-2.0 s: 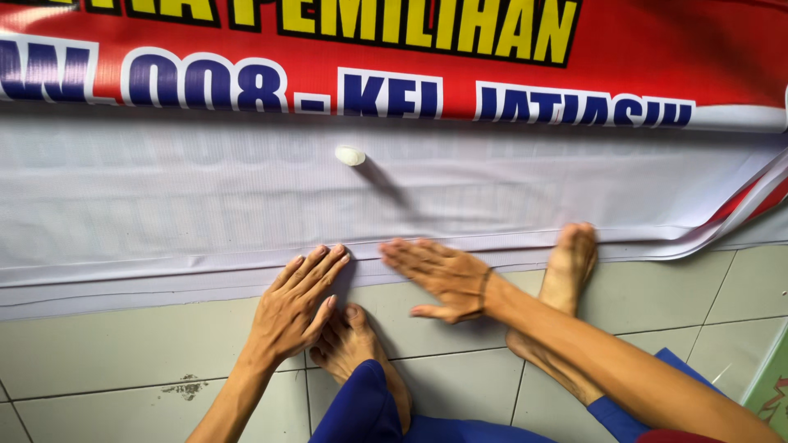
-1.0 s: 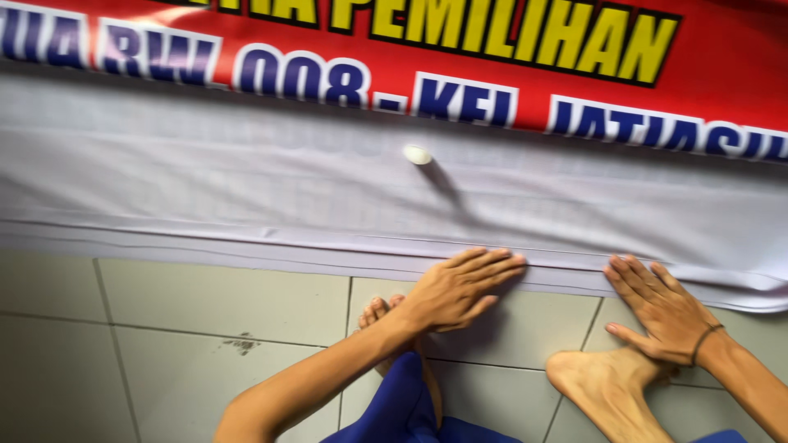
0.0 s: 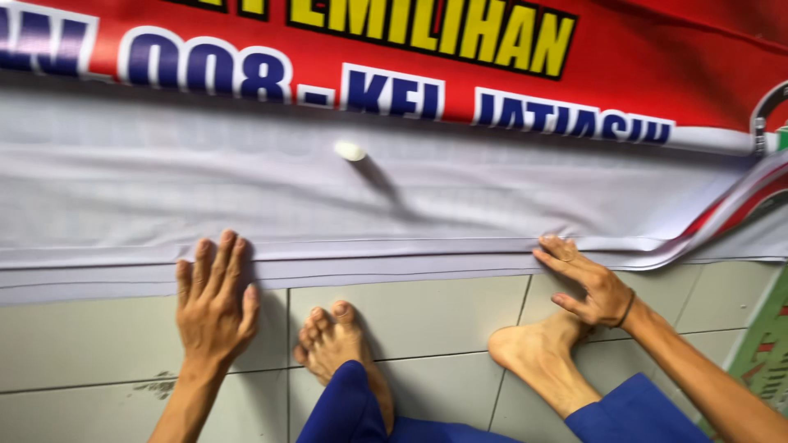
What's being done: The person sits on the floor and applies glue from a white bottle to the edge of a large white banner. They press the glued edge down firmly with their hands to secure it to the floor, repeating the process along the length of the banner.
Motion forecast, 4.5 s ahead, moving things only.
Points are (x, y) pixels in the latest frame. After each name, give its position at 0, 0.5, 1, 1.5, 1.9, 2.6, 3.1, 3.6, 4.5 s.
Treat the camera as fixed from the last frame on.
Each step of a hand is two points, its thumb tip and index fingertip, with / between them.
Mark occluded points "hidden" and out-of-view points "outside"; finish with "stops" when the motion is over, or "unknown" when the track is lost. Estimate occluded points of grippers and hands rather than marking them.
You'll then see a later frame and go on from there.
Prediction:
large red and white banner: (394, 178) (433, 167) (411, 171) (470, 183) (453, 180) (326, 182) stops
left hand: (255, 294)/(242, 247) (251, 297)/(241, 245) (297, 284)/(247, 241) (531, 298)/(550, 256) (544, 293)/(566, 254) (382, 274)/(389, 238) stops
right hand: (554, 304)/(541, 260) (555, 304)/(552, 262) (629, 295)/(630, 283) (583, 279)/(581, 271) (587, 280)/(579, 267) (456, 177)/(433, 171) (448, 161)/(419, 160) (416, 175)/(411, 158) (398, 182)/(391, 175)

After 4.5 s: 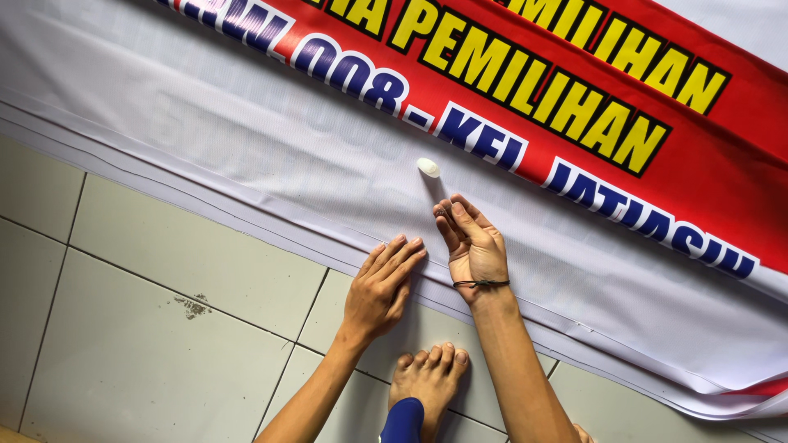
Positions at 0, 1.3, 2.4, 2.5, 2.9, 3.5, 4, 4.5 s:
small white glue bottle: (428, 167) (428, 167) (428, 167) (428, 167) (428, 167) (644, 277) outside outside
large red and white banner: (394, 185) (394, 185) (394, 185) (394, 185) (394, 185) (394, 185) (561, 242) (567, 242)
left hand: (410, 283)/(428, 258) (410, 283)/(428, 259) (410, 283)/(428, 259) (410, 283)/(428, 259) (415, 286)/(423, 263) (488, 312)/(511, 297) (585, 350)/(601, 329) (597, 354)/(618, 340)
right hand: (458, 213)/(454, 206) (439, 225)/(453, 201) (446, 227)/(468, 214) (450, 219)/(477, 208) (407, 190)/(447, 141) (623, 282)/(639, 269) outside outside

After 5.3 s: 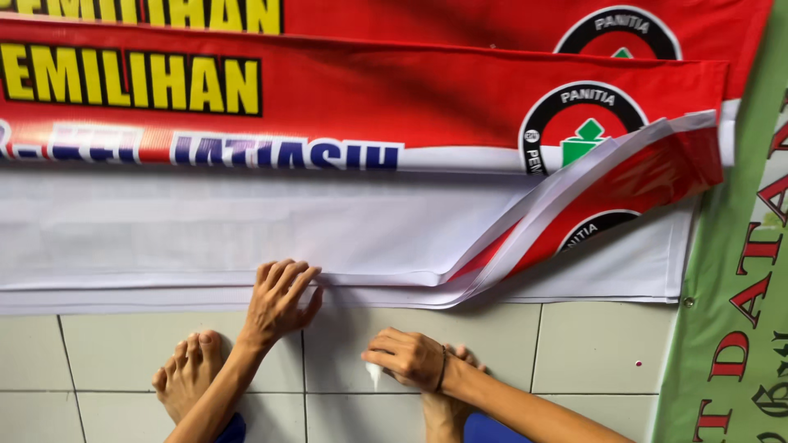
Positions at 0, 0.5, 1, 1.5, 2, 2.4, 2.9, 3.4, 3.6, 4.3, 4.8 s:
large red and white banner: (320, 215) (335, 213) (353, 213) (358, 214) (356, 214) (357, 218) (337, 227) (285, 221) (304, 218) (374, 208) (415, 210)
left hand: (322, 291)/(318, 277) (353, 344)/(341, 337) (370, 327)/(363, 311) (464, 303)/(461, 266) (439, 293)/(445, 276) (438, 283)/(442, 282) (412, 294)/(408, 292) (317, 298)/(317, 286) (310, 295)/(310, 275) (316, 325)/(313, 282) (379, 324)/(392, 283)
right hand: (382, 356)/(368, 363) (556, 261)/(528, 225) (618, 299)/(613, 287) (602, 217)/(651, 146) (684, 311)/(674, 284) (685, 193)/(693, 181) (664, 282)/(672, 259) (426, 370)/(419, 383) (436, 367)/(426, 381) (430, 376)/(427, 378) (434, 378)/(430, 388)

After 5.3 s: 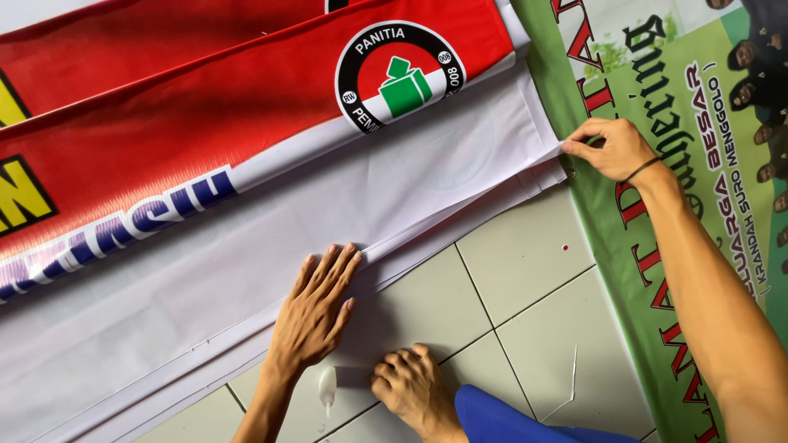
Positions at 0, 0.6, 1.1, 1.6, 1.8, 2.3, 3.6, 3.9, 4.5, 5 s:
large red and white banner: (283, 221) (287, 215) (289, 221) (301, 221) (304, 217) (299, 219) (250, 240) (231, 250) (187, 268) (175, 274)
left hand: (357, 309)/(360, 262) (335, 302)/(340, 259) (469, 250)/(452, 203) (463, 246)/(456, 201) (465, 244)/(464, 201) (465, 249)/(471, 204) (466, 242)/(467, 198) (465, 237)/(464, 200) (357, 309)/(355, 263) (188, 432)/(187, 372)
right hand: (373, 375)/(371, 377) (373, 378)/(370, 378) (533, 149)/(546, 148) (544, 151)/(554, 153) (542, 153)/(554, 149) (484, 236)/(477, 197) (540, 188)/(536, 159) (532, 141)/(520, 159) (412, 300)/(368, 247) (318, 347)/(259, 317)

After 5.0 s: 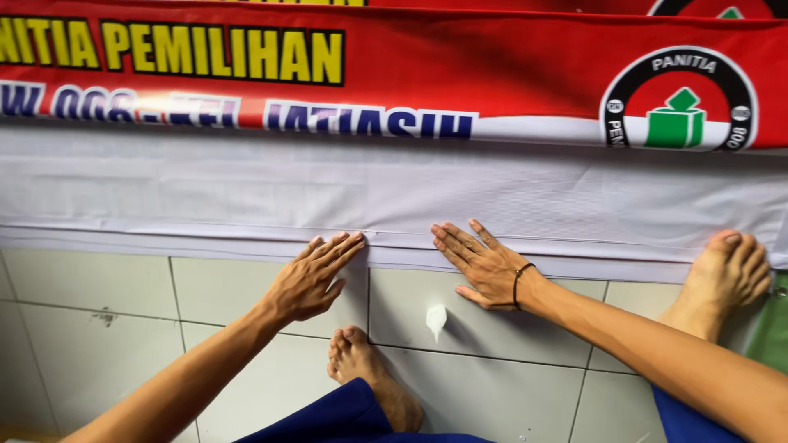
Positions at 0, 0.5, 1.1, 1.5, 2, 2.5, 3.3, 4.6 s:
small white glue bottle: (436, 320) (431, 321) (457, 218) (432, 221) (402, 227) (501, 243) (694, 254) (424, 339)
large red and white banner: (394, 178) (376, 177) (377, 178) (366, 178) (357, 181) (388, 186) (471, 193) (402, 177)
left hand: (344, 291)/(364, 252) (405, 262)/(405, 230) (394, 250)/(388, 246) (377, 248)/(378, 241) (362, 244)/(370, 237) (363, 240)/(367, 237) (358, 238)/(366, 237) (154, 221)/(170, 236)
right hand: (457, 295)/(435, 247) (420, 334)/(413, 322) (449, 235)/(440, 211) (432, 231)/(425, 219) (394, 239)/(399, 234) (506, 258)/(518, 253) (686, 267)/(709, 270) (423, 332)/(411, 335)

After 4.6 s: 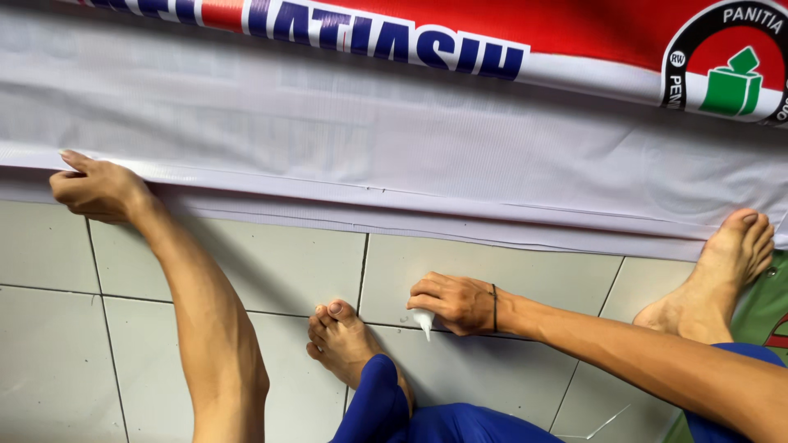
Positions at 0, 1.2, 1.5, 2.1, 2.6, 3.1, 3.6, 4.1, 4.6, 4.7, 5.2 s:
large red and white banner: (394, 129) (464, 146) (472, 147) (491, 142) (482, 145) (482, 140) (447, 137) (305, 117) (225, 108) (206, 103) (206, 96)
left hand: (50, 159)/(78, 183) (133, 172)/(141, 152) (225, 171)/(216, 158) (468, 262)/(491, 228) (468, 262)/(491, 228) (469, 258)/(495, 226) (411, 247)/(432, 214) (321, 234)/(337, 199) (217, 215)/(215, 177) (171, 205)/(162, 166) (97, 177)/(37, 142)
right hand: (428, 312)/(413, 315) (546, 284)/(533, 235) (552, 289)/(539, 237) (602, 292)/(599, 236) (647, 287)/(684, 236) (537, 268)/(593, 223) (644, 269)/(685, 231) (433, 271)/(429, 224) (320, 256)/(307, 197) (302, 253)/(287, 194) (228, 253)/(208, 195)

